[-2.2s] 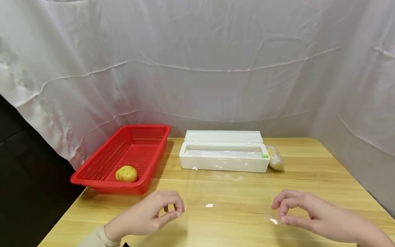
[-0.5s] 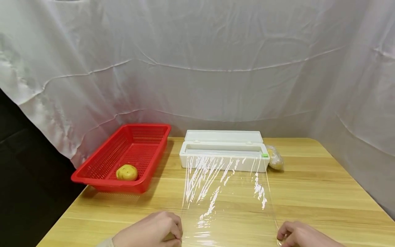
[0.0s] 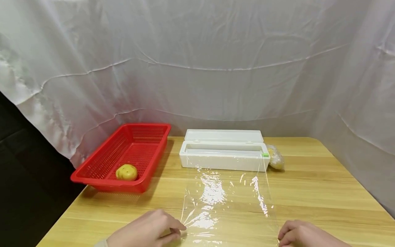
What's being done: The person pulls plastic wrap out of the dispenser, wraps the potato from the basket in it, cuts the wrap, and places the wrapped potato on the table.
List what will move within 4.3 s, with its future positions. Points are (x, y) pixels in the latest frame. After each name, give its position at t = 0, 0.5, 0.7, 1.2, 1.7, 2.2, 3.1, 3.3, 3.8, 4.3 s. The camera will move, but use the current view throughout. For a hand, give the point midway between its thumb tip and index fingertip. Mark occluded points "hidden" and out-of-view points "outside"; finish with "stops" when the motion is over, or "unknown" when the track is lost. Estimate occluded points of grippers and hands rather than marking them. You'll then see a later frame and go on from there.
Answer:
yellow potato: (127, 172) (127, 172) (127, 172) (127, 172) (127, 172) (127, 172) (129, 173) (129, 174) (130, 173) (135, 164)
left hand: (183, 238) (175, 228) (171, 212) (156, 176) (142, 159) (139, 160) (134, 174) (130, 174) (131, 174) (140, 164)
right hand: outside (281, 241) (281, 234) (278, 213) (283, 196) (290, 189) (289, 192) stops

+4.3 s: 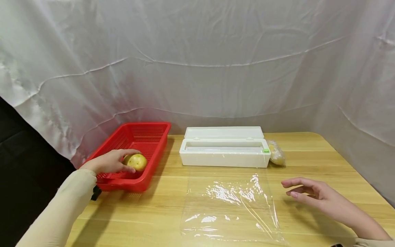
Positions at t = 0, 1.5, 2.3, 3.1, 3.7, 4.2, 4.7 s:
yellow potato: (135, 163) (208, 189) (227, 201) stops
left hand: (140, 163) (213, 189) (231, 202) (228, 198) (225, 197) (198, 216) (182, 237)
right hand: (288, 189) (287, 192) (286, 195) (285, 196) (285, 196) (279, 225) (280, 242)

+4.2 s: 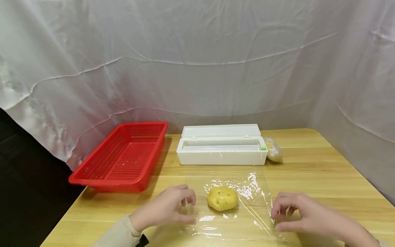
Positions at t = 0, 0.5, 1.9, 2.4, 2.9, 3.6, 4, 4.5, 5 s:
yellow potato: (223, 198) (223, 198) (223, 198) (223, 198) (223, 198) (223, 198) (223, 198) (223, 192) (222, 185)
clear plastic wrap sheet: (228, 202) (228, 202) (227, 190) (227, 190) (227, 191) (228, 191) (226, 189) (223, 187) (223, 182)
left hand: (196, 215) (180, 236) (182, 197) (182, 195) (182, 190) (215, 207) (216, 206) (218, 196) (218, 187)
right hand: (277, 222) (278, 238) (277, 204) (272, 199) (269, 198) (266, 193) (237, 208) (230, 198) (227, 186)

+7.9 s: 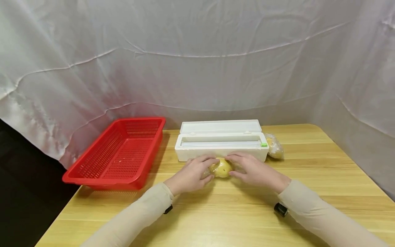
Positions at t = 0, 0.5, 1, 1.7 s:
clear plastic wrap sheet: (222, 167) (236, 172) stops
left hand: (218, 169) (220, 166) (236, 154) (256, 144)
right hand: (229, 165) (239, 161) (261, 146) (259, 146)

